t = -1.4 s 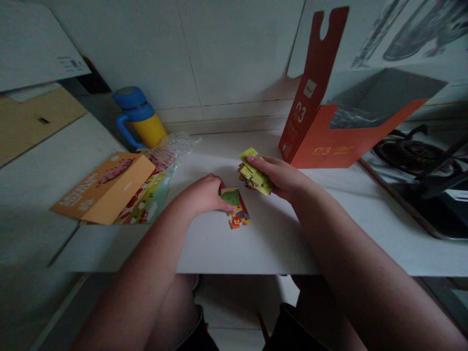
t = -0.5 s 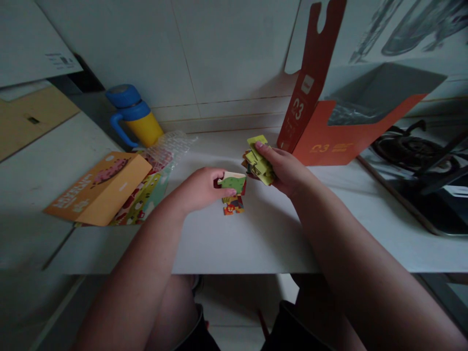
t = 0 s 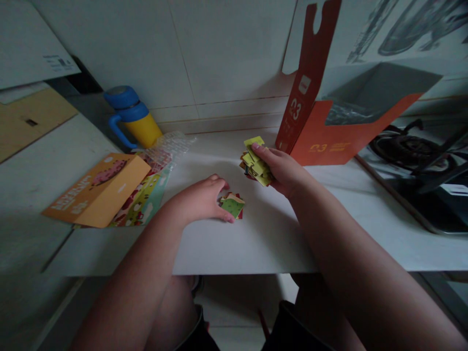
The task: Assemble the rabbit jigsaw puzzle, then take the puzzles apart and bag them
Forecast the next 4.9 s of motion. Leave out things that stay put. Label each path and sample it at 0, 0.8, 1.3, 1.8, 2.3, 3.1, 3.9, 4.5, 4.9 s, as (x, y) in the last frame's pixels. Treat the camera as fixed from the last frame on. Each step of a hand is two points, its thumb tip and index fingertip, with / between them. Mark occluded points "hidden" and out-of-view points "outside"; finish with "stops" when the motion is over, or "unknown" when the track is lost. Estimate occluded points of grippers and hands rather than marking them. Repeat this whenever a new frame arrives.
stack of yellow-green puzzle pieces: (256, 163) (241, 170) (244, 166) (249, 166) (252, 165) (245, 174) (250, 168) (230, 171) (211, 174)
green and orange puzzle pieces: (232, 205) (224, 174) (231, 169) hidden hidden hidden hidden hidden hidden
clear plastic bag: (167, 148) (167, 148) (167, 148) (170, 146) (192, 147) (203, 150) (236, 150) (238, 156) (208, 163)
left hand: (232, 220)/(228, 192) (231, 173)/(229, 170) (235, 169)/(234, 165) (177, 159)/(170, 157) (220, 167)/(225, 164) (194, 158)/(198, 150) (236, 175)/(243, 169) (227, 158)/(223, 158) (186, 137)/(177, 143)
right hand: (251, 143)/(248, 155) (236, 156)/(239, 158) (245, 145)/(242, 158) (252, 143)/(244, 157) (254, 142)/(246, 155) (240, 152)/(235, 168) (248, 147)/(249, 154) unknown

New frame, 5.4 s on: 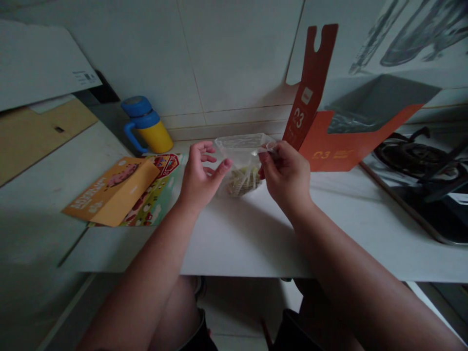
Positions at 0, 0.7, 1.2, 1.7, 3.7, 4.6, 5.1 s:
stack of yellow-green puzzle pieces: (244, 179) (238, 161) (262, 145) stops
clear plastic bag: (243, 164) (235, 166) (233, 151) (264, 144) stops
small orange puzzle box: (114, 190) (114, 190) (114, 190) (114, 190) (207, 190) (211, 190) (217, 185)
farm picture jigsaw puzzle: (156, 195) (156, 195) (156, 195) (156, 195) (156, 195) (147, 188) (146, 190)
left hand: (231, 164)/(213, 147) (221, 169)/(224, 162) (215, 171)/(214, 157) (210, 181)/(207, 173) (156, 170)/(162, 168) (148, 188)/(142, 185) (121, 209)/(103, 217)
right hand: (262, 152)/(261, 159) (231, 202)/(227, 185) (241, 173)/(251, 169) (255, 169)/(247, 178) (254, 162)/(265, 154) (239, 175)/(241, 172) (229, 203)/(241, 202)

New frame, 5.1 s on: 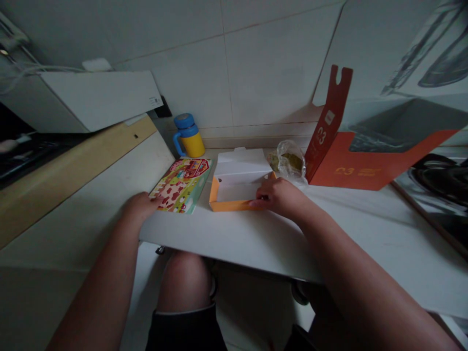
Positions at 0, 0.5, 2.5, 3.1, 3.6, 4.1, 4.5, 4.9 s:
small orange puzzle box: (241, 186) (247, 179) (233, 174) (243, 178) (243, 178) (245, 178) (250, 186) (326, 248)
farm picture jigsaw puzzle: (181, 185) hidden (187, 188) (189, 191) (192, 195) (193, 202) (193, 203) (198, 206)
right hand: (250, 203)/(260, 204) (255, 192)/(262, 191) (249, 171)/(252, 167) (221, 215)/(217, 206) (162, 259)/(168, 231) (250, 196)/(248, 194) (252, 215)/(243, 212) (333, 305)/(297, 276)

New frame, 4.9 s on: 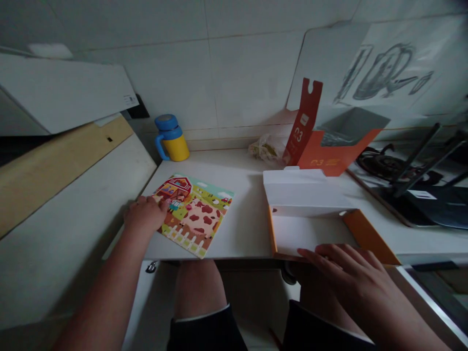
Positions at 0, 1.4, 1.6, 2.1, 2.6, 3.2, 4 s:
farm picture jigsaw puzzle: (192, 212) (204, 211) (204, 210) (202, 209) (205, 206) (211, 205) (212, 201)
bunch of farm puzzle pieces: hidden hidden hidden hidden (182, 225) (185, 213) (190, 212)
left hand: (169, 200)/(154, 203) (170, 227)/(165, 221) (170, 223)/(165, 215) (176, 217)/(166, 209) (183, 214)/(177, 209) (180, 204)/(179, 201) (194, 207)/(190, 205)
right hand: (333, 270)/(302, 254) (245, 229)/(252, 222) (246, 227)/(253, 219) (243, 223)/(239, 212) (239, 225)/(235, 211) (237, 226)/(235, 212) (240, 225)/(235, 215)

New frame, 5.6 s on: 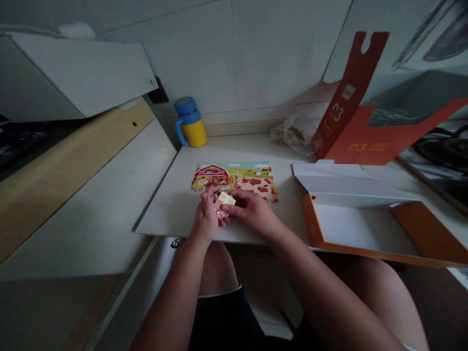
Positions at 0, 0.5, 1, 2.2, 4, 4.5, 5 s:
bunch of farm puzzle pieces: (224, 203) (231, 195) (229, 196) (227, 197) (230, 195) stops
left hand: (206, 192)/(223, 192) (205, 187)/(205, 178) (207, 183)/(202, 181) (200, 192)/(195, 183) (207, 167)/(200, 170) unknown
right hand: (221, 208)/(220, 202) (227, 196)/(228, 196) (226, 198)/(227, 198) (224, 200)/(226, 198) (226, 197)/(230, 195) stops

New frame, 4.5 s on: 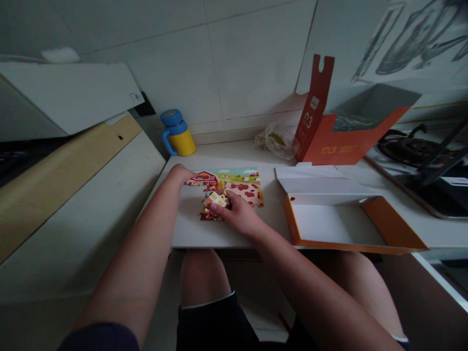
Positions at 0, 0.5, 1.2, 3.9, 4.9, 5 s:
bunch of farm puzzle pieces: (216, 203) (216, 201) (231, 188) (228, 191) stops
right hand: (209, 207)/(215, 201) (211, 205)/(215, 200) (230, 185)/(228, 184) (222, 192)/(223, 189) stops

